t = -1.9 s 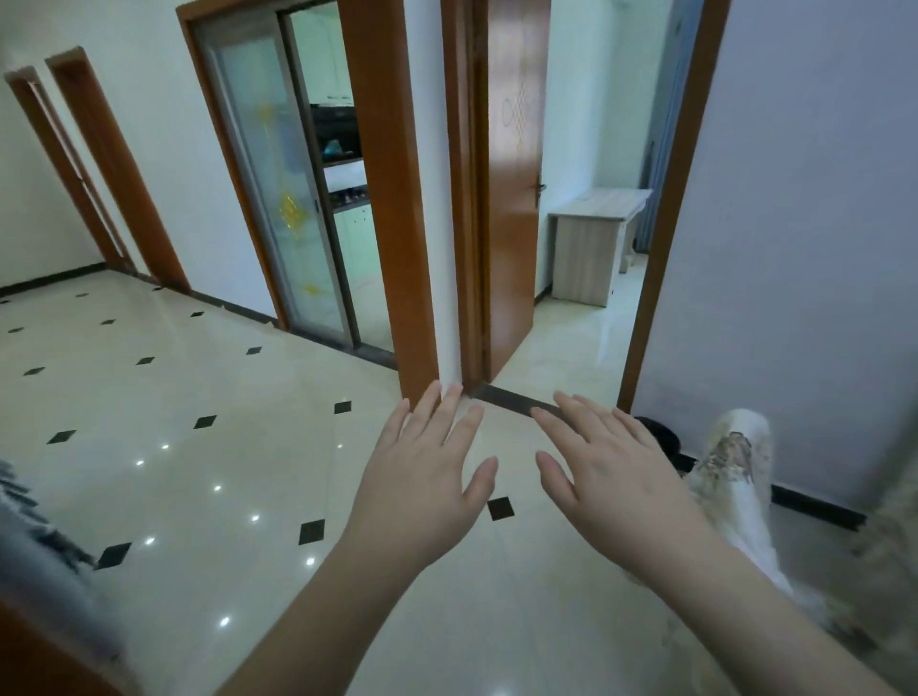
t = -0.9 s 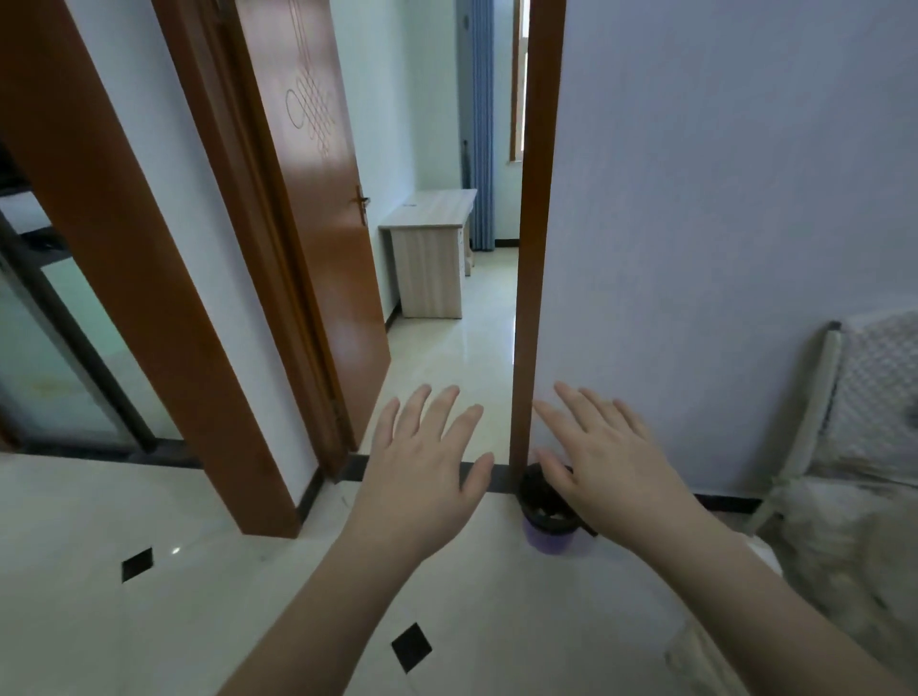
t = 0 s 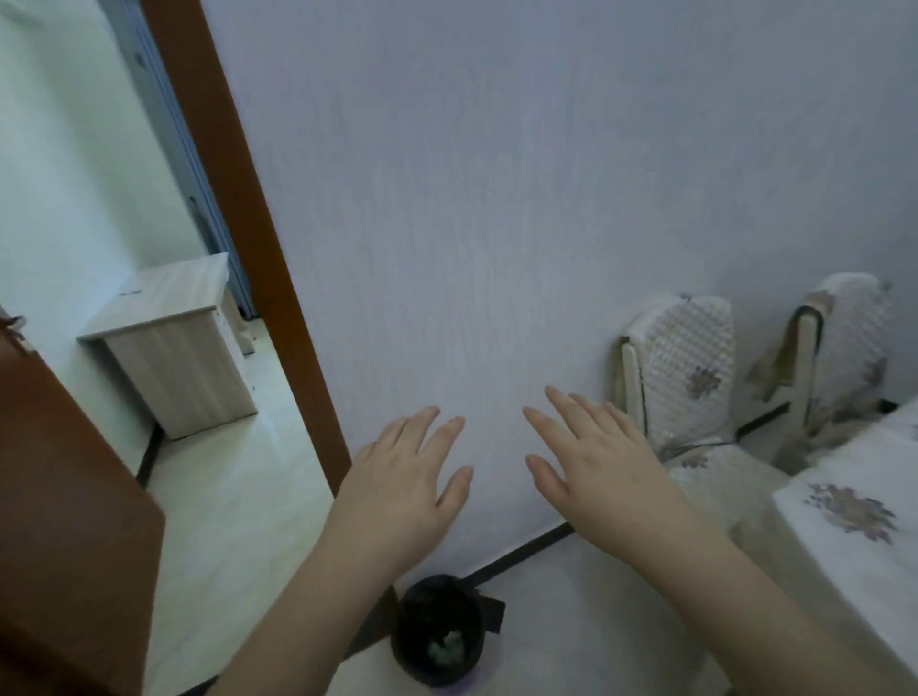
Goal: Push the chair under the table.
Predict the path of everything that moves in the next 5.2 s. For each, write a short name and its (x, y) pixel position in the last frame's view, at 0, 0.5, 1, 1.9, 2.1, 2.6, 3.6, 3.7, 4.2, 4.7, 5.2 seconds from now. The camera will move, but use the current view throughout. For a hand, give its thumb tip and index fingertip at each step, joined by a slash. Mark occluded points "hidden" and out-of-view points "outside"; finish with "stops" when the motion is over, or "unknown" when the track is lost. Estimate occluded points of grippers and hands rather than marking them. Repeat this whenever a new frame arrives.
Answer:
dining chair with quilted cream cover: (696, 431) (696, 431) (696, 431) (696, 431) (696, 431) (696, 431) (681, 339) (683, 341) (695, 347) (721, 348) (738, 352)
left hand: (474, 457)/(463, 398) (524, 342)/(532, 314) (590, 296)/(603, 279) (652, 272)/(649, 269) (653, 267)/(651, 264) (653, 292)/(653, 276) (647, 321)/(639, 312) (642, 323)/(636, 322) (655, 335)/(647, 333) (692, 346)/(680, 340) (714, 353)/(702, 346)
right hand: (535, 463)/(542, 436) (569, 342)/(581, 318) (627, 309)/(645, 273) (687, 263)/(697, 251) (679, 260)/(690, 244) (673, 269)/(683, 253) (677, 306)/(679, 295) (678, 308)/(679, 295) (688, 317)/(687, 306) (725, 325)/(724, 315) (748, 331)/(745, 320)

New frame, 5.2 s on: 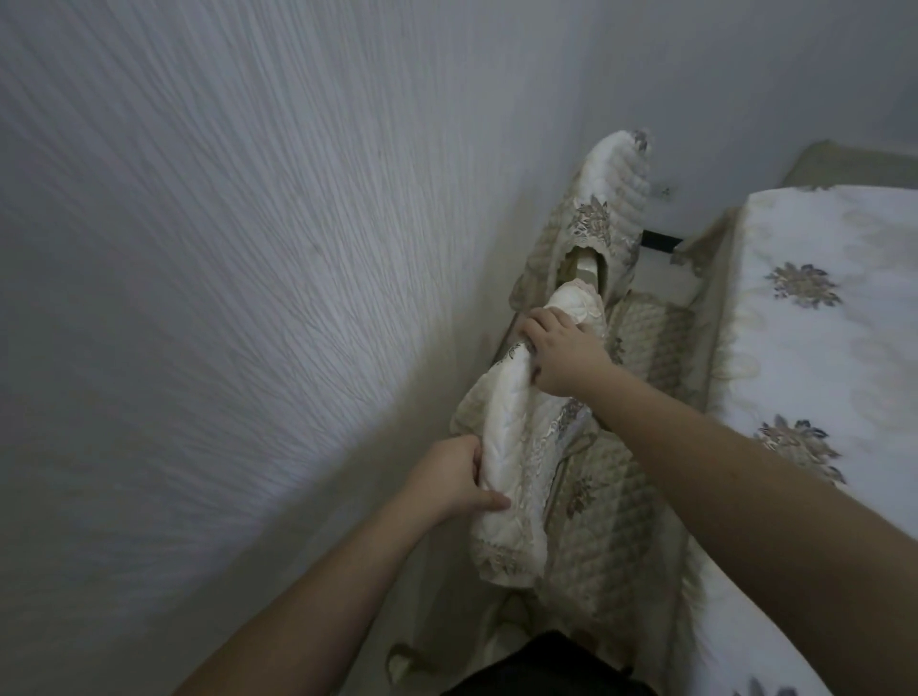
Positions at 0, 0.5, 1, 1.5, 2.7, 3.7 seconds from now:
dining chair with quilted cream cover: (542, 452) (542, 449) (554, 417) (551, 425) stops
left hand: (509, 505)/(480, 473) (504, 433)/(472, 466) (534, 433)/(501, 360) (523, 441)/(492, 378) (512, 445)/(484, 381) (511, 445)/(482, 378)
right hand: (537, 368)/(525, 335) (560, 386)/(549, 323) (470, 490)/(521, 448) (476, 511)/(515, 501) (463, 526)/(517, 497) (465, 526)/(520, 488)

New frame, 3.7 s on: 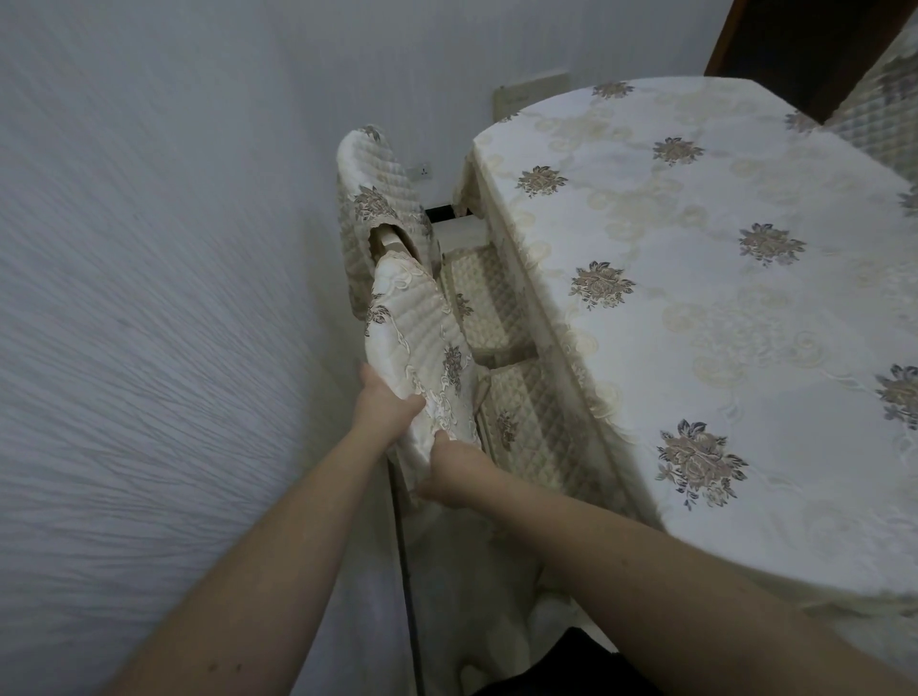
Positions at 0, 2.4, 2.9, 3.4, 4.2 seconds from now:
dining chair with quilted cream cover: (445, 380) (418, 361) (427, 368) (427, 367) (439, 329)
left hand: (417, 397)/(362, 364) (392, 224)/(387, 247) unknown
right hand: (421, 479)/(446, 424) (362, 302)/(409, 278) stops

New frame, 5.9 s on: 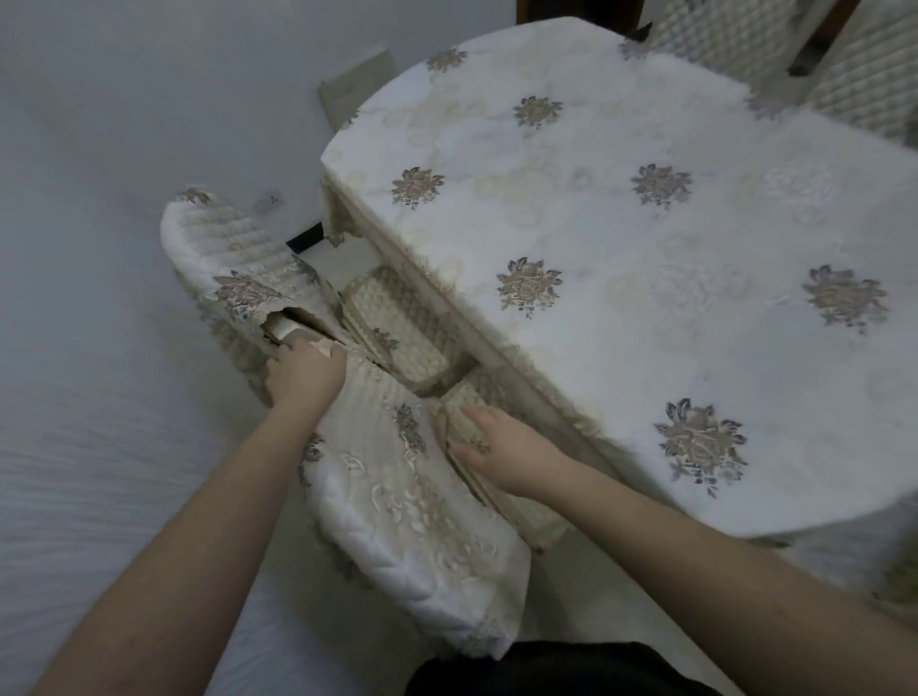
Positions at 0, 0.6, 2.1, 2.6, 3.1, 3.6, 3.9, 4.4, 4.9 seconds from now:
left hand: (332, 349)/(296, 347) (766, 445)/(742, 387) outside outside outside outside outside outside outside
right hand: (451, 442)/(463, 399) (791, 534)/(800, 468) outside outside outside outside outside outside outside

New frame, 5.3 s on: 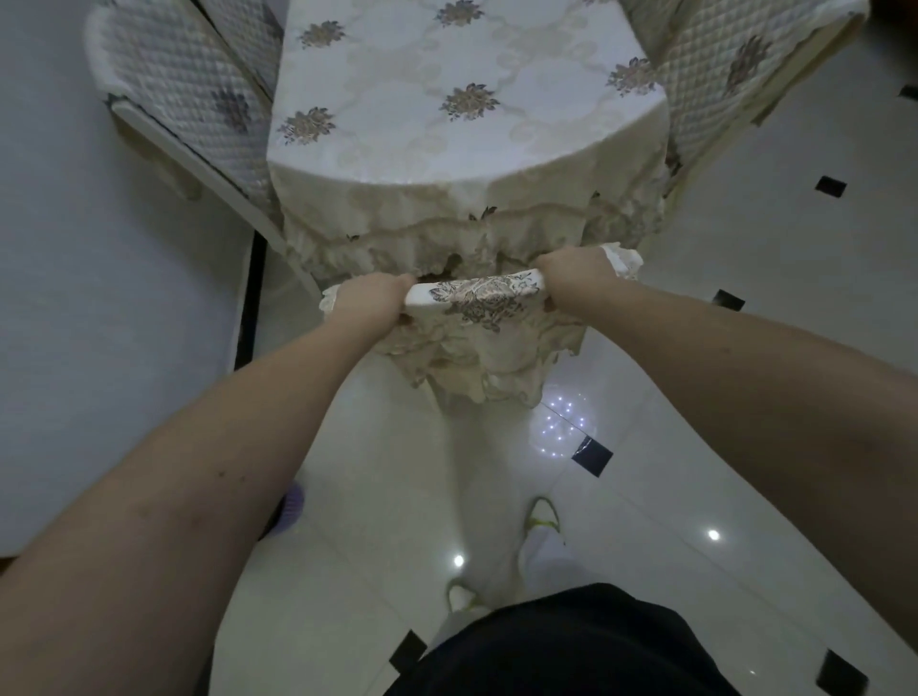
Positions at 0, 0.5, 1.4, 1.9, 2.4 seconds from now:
left hand: (407, 318)/(404, 293) (408, 316)/(400, 291) (422, 318)/(397, 290) (428, 332)/(392, 282) (445, 353)/(420, 296)
right hand: (555, 302)/(547, 282) (552, 293)/(540, 277) (515, 303)/(526, 266) (522, 313)/(529, 261) (511, 343)/(508, 279)

